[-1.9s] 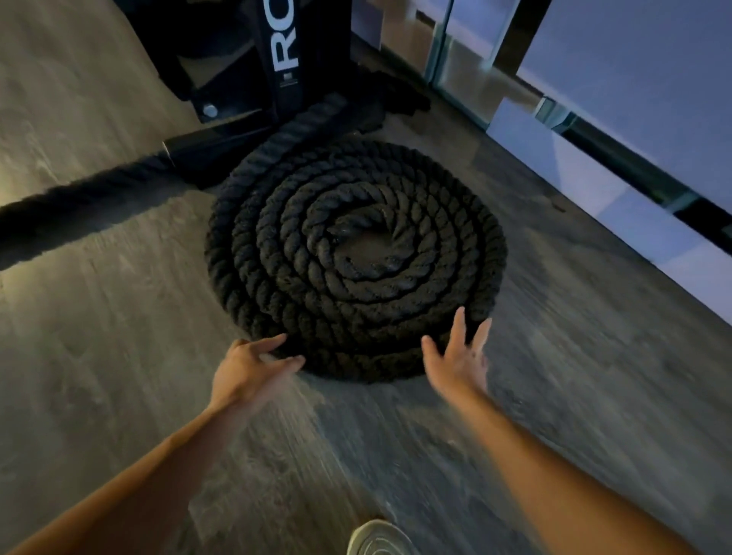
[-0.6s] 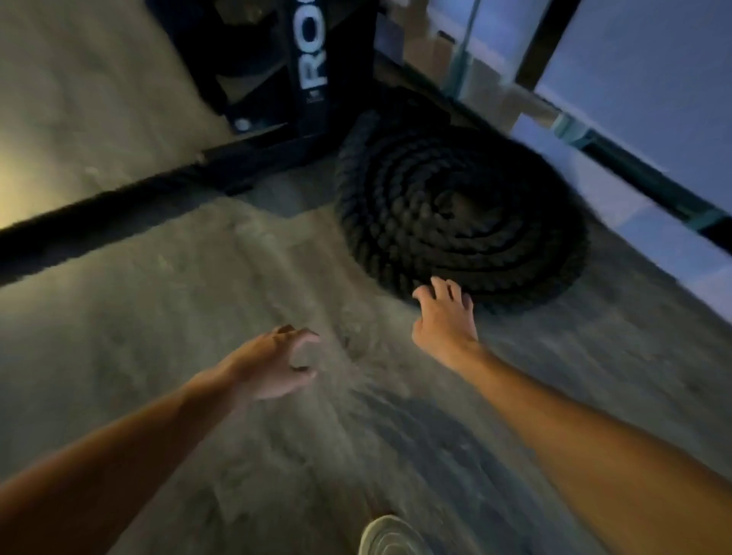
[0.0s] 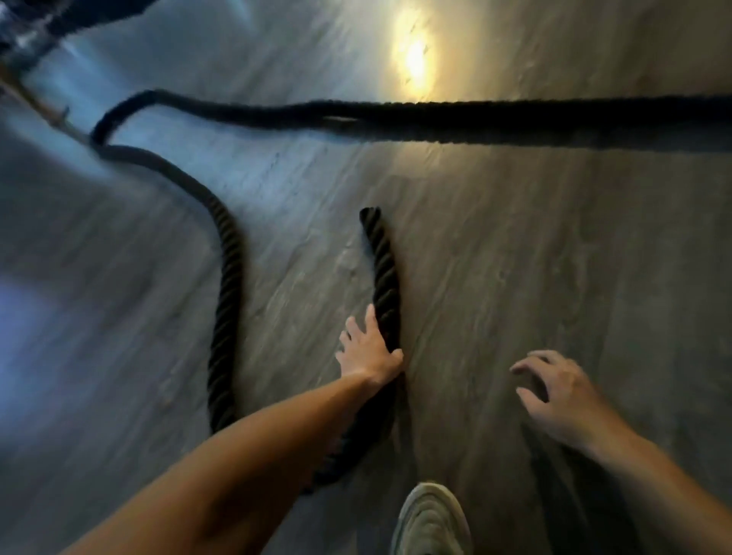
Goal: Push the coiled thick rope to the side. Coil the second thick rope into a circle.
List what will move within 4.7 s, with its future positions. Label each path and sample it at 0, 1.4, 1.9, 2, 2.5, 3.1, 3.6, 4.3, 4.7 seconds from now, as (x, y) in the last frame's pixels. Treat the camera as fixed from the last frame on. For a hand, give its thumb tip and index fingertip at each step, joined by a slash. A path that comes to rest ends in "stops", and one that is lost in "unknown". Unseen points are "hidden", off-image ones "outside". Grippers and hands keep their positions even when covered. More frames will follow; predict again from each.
thick black battle rope: (226, 240) (673, 533) (638, 456) (644, 478) (687, 456) (619, 401) (610, 409) (624, 393) (664, 400)
left hand: (399, 347)/(371, 307) (511, 421)/(518, 392) (545, 355)/(607, 339) (554, 379)/(612, 381) (646, 454)/(613, 409) (656, 437)/(583, 407) (558, 441)/(575, 398) (557, 386)/(558, 357) (689, 479)/(638, 434)
right hand: (519, 393)/(514, 375) outside (701, 301)/(611, 296) (673, 334)/(598, 320) outside (657, 372)/(695, 381) (627, 376)/(709, 370) (696, 359)/outside (670, 374)/outside

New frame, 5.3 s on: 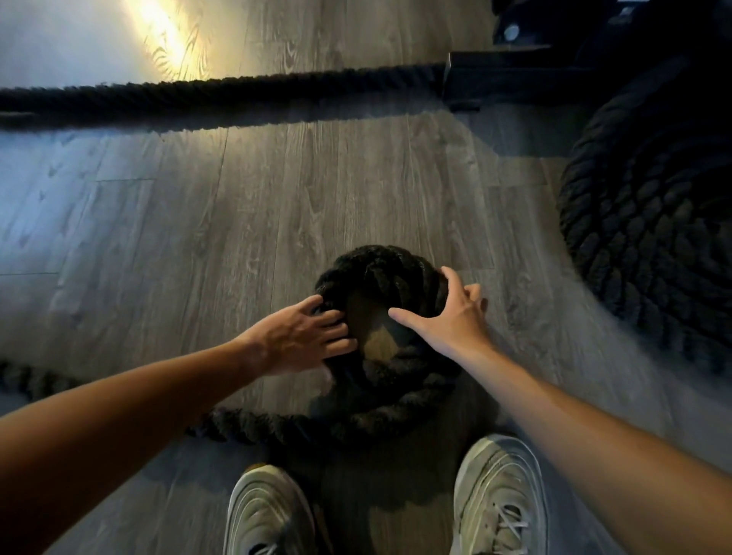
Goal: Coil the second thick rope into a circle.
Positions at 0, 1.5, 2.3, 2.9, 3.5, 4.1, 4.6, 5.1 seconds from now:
thick black battle rope: (389, 343) (401, 353) (385, 331) (352, 354) (356, 354) (353, 330) (364, 341) (337, 295)
left hand: (333, 365)/(352, 338) (359, 353)/(390, 329) (376, 361)/(374, 324) (390, 361)/(353, 345) (317, 367)/(354, 336) (387, 341)/(354, 304) (299, 398)/(337, 339) (362, 352)/(333, 309)
right hand: (395, 314)/(445, 271) (423, 328)/(422, 255) (420, 305)/(445, 257) (385, 332)/(422, 280) (388, 330)/(422, 277) (393, 318)/(433, 265) (403, 313)/(433, 261) (415, 299)/(438, 272)

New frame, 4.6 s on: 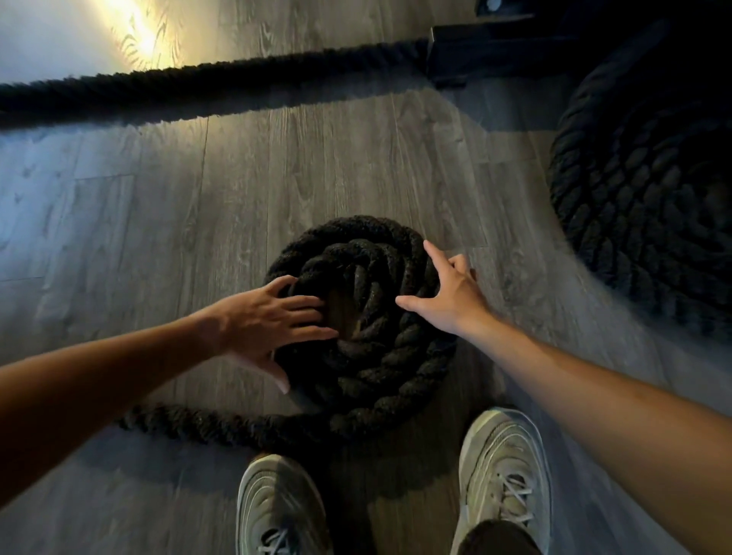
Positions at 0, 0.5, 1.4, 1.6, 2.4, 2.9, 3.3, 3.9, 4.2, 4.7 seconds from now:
thick black battle rope: (361, 326) (332, 282) (338, 299) (345, 296) (349, 296) (357, 303) (357, 292) (359, 301) (360, 297) (355, 291)
left hand: (300, 386)/(334, 326) (361, 336)/(329, 296) (257, 280)/(233, 272) (273, 322)/(235, 308) (257, 287)/(233, 262) (273, 327)/(231, 301) (268, 282)/(244, 254) (261, 310)/(231, 288) (266, 266)/(234, 246) (279, 325)/(231, 310)
right hand: (399, 295)/(426, 241) (411, 281)/(432, 252) (422, 306)/(448, 270) (426, 258)/(442, 237) (427, 307)/(466, 268) (441, 274)/(465, 266) (434, 317)/(470, 292) (451, 281)/(474, 264) (440, 335)/(480, 300) (451, 230)/(465, 220)

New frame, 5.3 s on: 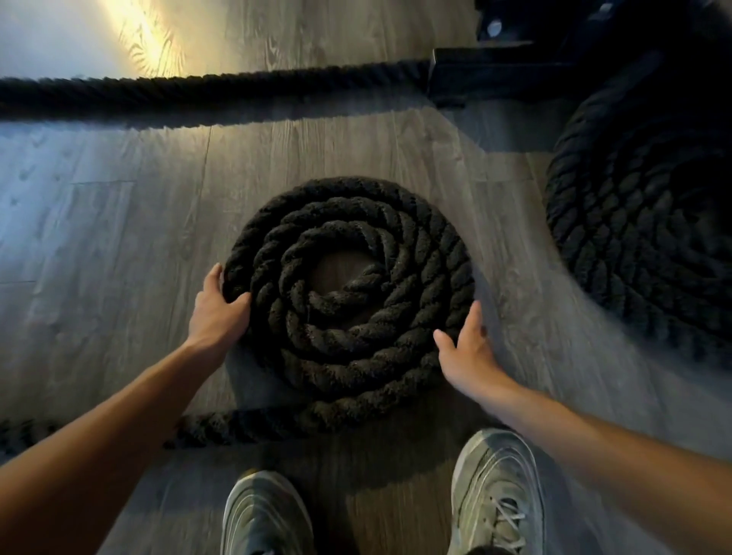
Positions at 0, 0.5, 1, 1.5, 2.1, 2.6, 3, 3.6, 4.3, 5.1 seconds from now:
left hand: (250, 294)/(221, 268) (255, 317)/(221, 318) (246, 294)/(215, 272) (266, 322)/(225, 307) (270, 344)/(240, 328) (242, 284)/(217, 273) (266, 322)/(207, 286) (243, 289)/(209, 270) (247, 330)/(215, 323) (266, 368)/(213, 339)
right hand: (442, 326)/(480, 298) (453, 271)/(475, 268) (441, 311)/(473, 296) (452, 303)/(487, 286) (456, 283)/(471, 236) (436, 353)/(488, 319) (453, 293)/(483, 248) (433, 361)/(478, 348) (462, 274)/(489, 273) (464, 260)/(487, 255)

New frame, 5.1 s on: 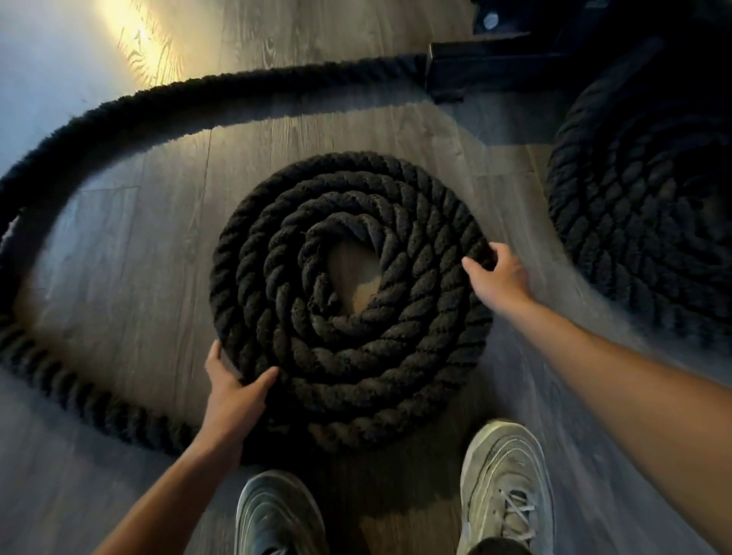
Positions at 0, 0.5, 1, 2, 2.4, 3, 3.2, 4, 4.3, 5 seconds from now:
left hand: (273, 368)/(220, 340) (239, 304)/(210, 284) (256, 353)/(206, 334) (248, 333)/(194, 311) (242, 319)/(199, 287) (238, 304)/(198, 284) (234, 299)/(200, 276) (228, 303)/(207, 269) (251, 342)/(218, 305) (354, 310)/(347, 285)
right hand: (467, 255)/(489, 249) (461, 332)/(496, 324) (471, 269)/(492, 268) (481, 288)/(511, 274) (478, 313)/(511, 290) (479, 326)/(516, 300) (478, 347)/(515, 312) (470, 340)/(512, 311) (493, 296)/(518, 256) (494, 325)/(530, 303)

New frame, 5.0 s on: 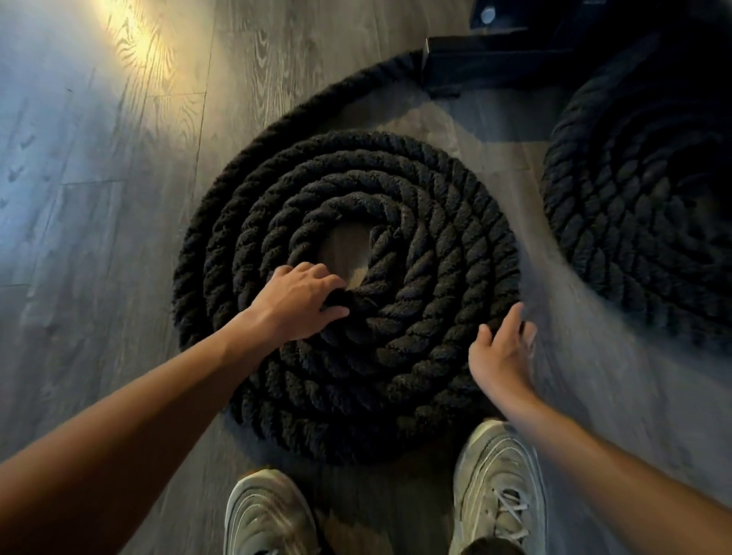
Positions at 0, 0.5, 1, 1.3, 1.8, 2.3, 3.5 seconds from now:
thick black battle rope: (349, 292) (357, 267) (361, 265) (360, 265) (369, 268) (368, 266) (386, 223)
left hand: (347, 308)/(341, 282) (386, 279)/(359, 262) (374, 251)/(409, 235) (381, 244)/(392, 213) (393, 239)/(375, 206) (370, 307)/(360, 266) (270, 274)/(255, 251)
right hand: (488, 323)/(524, 301) (503, 275)/(531, 252) (502, 275)/(530, 252) (502, 275)/(531, 252) (482, 313)/(536, 301) (437, 331)/(520, 312) (496, 302)/(544, 290)

